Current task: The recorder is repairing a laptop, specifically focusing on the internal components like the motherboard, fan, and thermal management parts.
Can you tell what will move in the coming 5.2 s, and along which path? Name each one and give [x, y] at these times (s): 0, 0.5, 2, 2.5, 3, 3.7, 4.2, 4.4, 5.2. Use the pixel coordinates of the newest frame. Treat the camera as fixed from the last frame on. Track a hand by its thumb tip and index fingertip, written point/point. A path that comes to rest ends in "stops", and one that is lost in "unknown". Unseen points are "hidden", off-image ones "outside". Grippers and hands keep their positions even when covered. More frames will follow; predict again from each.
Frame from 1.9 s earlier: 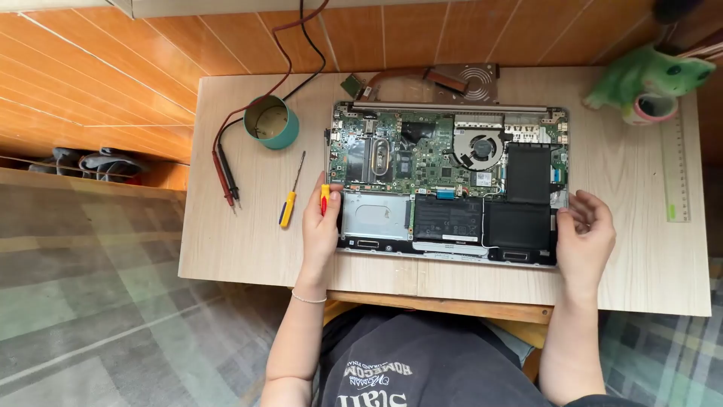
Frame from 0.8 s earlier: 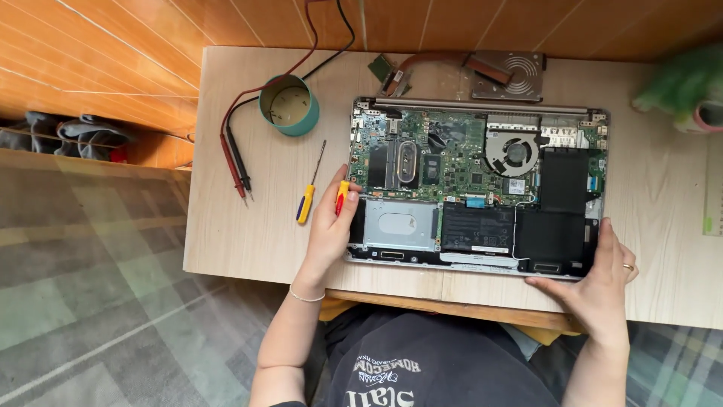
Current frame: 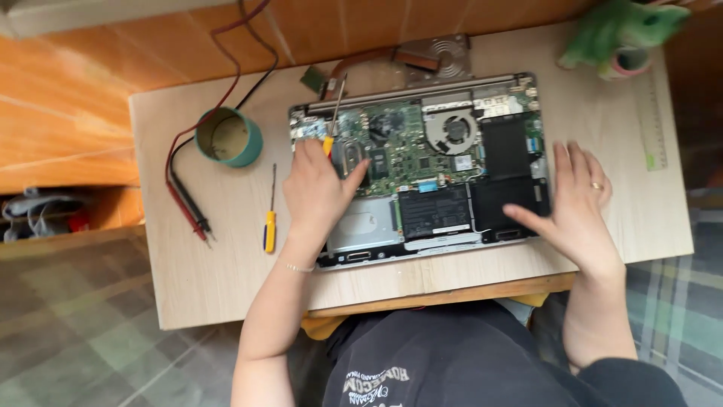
red and yellow screwdriver: [330, 138] [337, 139] [455, 128] [401, 145] [413, 166] [407, 166] [400, 159] [391, 158] [387, 153]
small clear plastic screw container: [354, 157] [354, 157] [457, 163] [462, 137] [459, 139] [459, 142] [464, 136] [496, 110] [559, 83]
left hand: [364, 162]/[320, 146] [348, 156]/[328, 149] [460, 152]/[441, 130] [393, 162]/[384, 151] [418, 183]/[403, 164] [412, 180]/[397, 163] [400, 174]/[385, 157] [389, 172]/[375, 155] [386, 162]/[373, 149]
right hand: [507, 211]/[561, 145] [499, 118]/[515, 76] [463, 178]/[455, 149] [468, 151]/[472, 126] [463, 153]/[468, 129] [463, 156]/[468, 131] [467, 150]/[473, 124] [494, 126]/[501, 99] [551, 93]/[572, 79]

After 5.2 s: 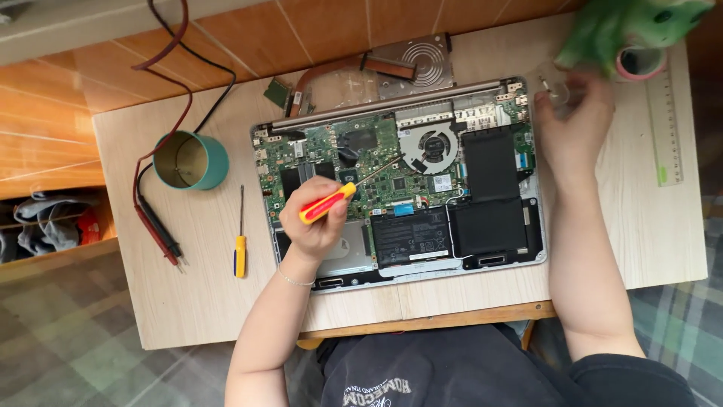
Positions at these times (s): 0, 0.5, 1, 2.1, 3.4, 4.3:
red and yellow screwdriver: [347, 191] [347, 175] [341, 172] [337, 170] [329, 169] [327, 169]
left hand: [345, 201]/[332, 186] [340, 175]/[330, 170] [333, 171]/[325, 168] [326, 167]/[321, 166] [319, 168]/[313, 165] [315, 168]/[311, 167]
right hand: [544, 100]/[567, 83] [415, 174]/[408, 151] [413, 161]/[404, 143] [407, 174]/[392, 169] [398, 173]/[393, 168] [400, 174]/[390, 164]

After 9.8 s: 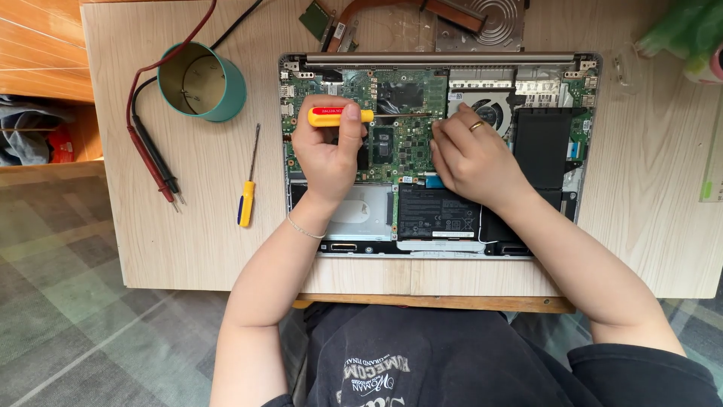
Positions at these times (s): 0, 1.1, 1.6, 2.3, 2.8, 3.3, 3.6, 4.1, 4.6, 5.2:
right hand: [434, 141]/[436, 129] [436, 134]/[437, 130] [436, 133]/[439, 131] [436, 135]/[439, 128] [438, 132]/[439, 126] [447, 134]/[447, 127] [447, 132]/[445, 126] [442, 128]/[443, 123] [441, 125]/[443, 123] [439, 122]/[444, 121]

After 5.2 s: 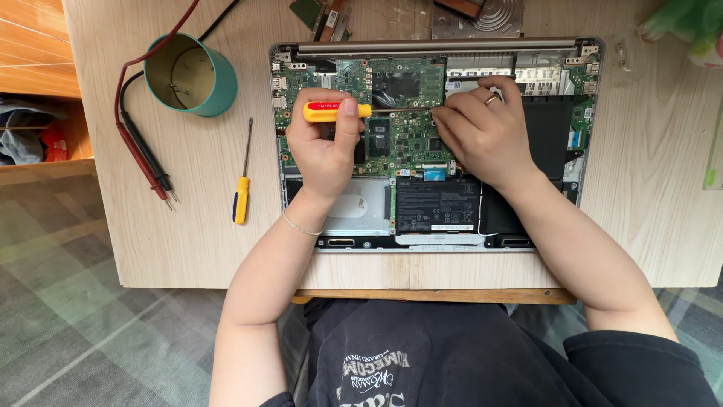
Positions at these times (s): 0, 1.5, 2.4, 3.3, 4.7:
red and yellow screwdriver: [364, 111] [363, 110] [376, 119] [393, 131] [390, 127]
left hand: [352, 104]/[345, 102] [350, 104]/[343, 103] [370, 115]/[359, 111] [397, 133]/[379, 123] [391, 127]/[376, 118]
right hand: [435, 114]/[440, 113] [434, 129]/[437, 122] [455, 128]/[443, 123] stops

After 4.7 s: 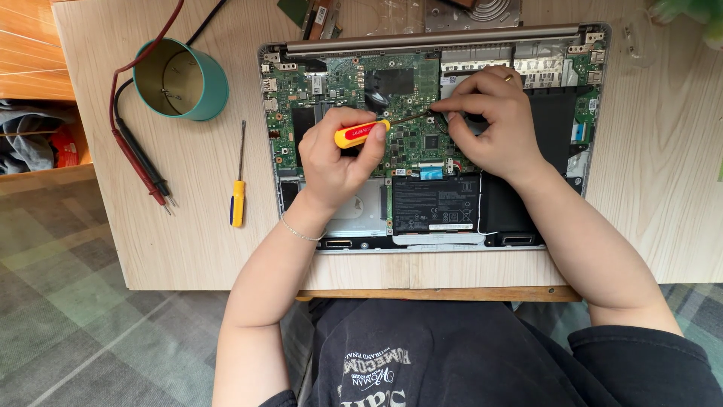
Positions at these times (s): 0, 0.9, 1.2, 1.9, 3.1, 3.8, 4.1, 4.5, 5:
red and yellow screwdriver: [382, 127] [379, 122] [370, 116] [362, 117] [382, 130] [388, 129] [419, 124] hidden hidden
left hand: [383, 126]/[367, 118] [378, 120]/[364, 114] [365, 114]/[352, 108] [354, 113]/[345, 109] [386, 131]/[369, 123] [400, 129]/[382, 122] [428, 127]/[414, 111] [454, 102]/[457, 90] [428, 107]/[408, 98]
right hand: [453, 118]/[437, 111] [442, 132]/[434, 110] [440, 139]/[440, 108] [440, 146]/[438, 117] [464, 129]/[433, 116] [460, 131]/[431, 115] [456, 130]/[433, 118] [446, 131]/[440, 114] [454, 127]/[434, 117]

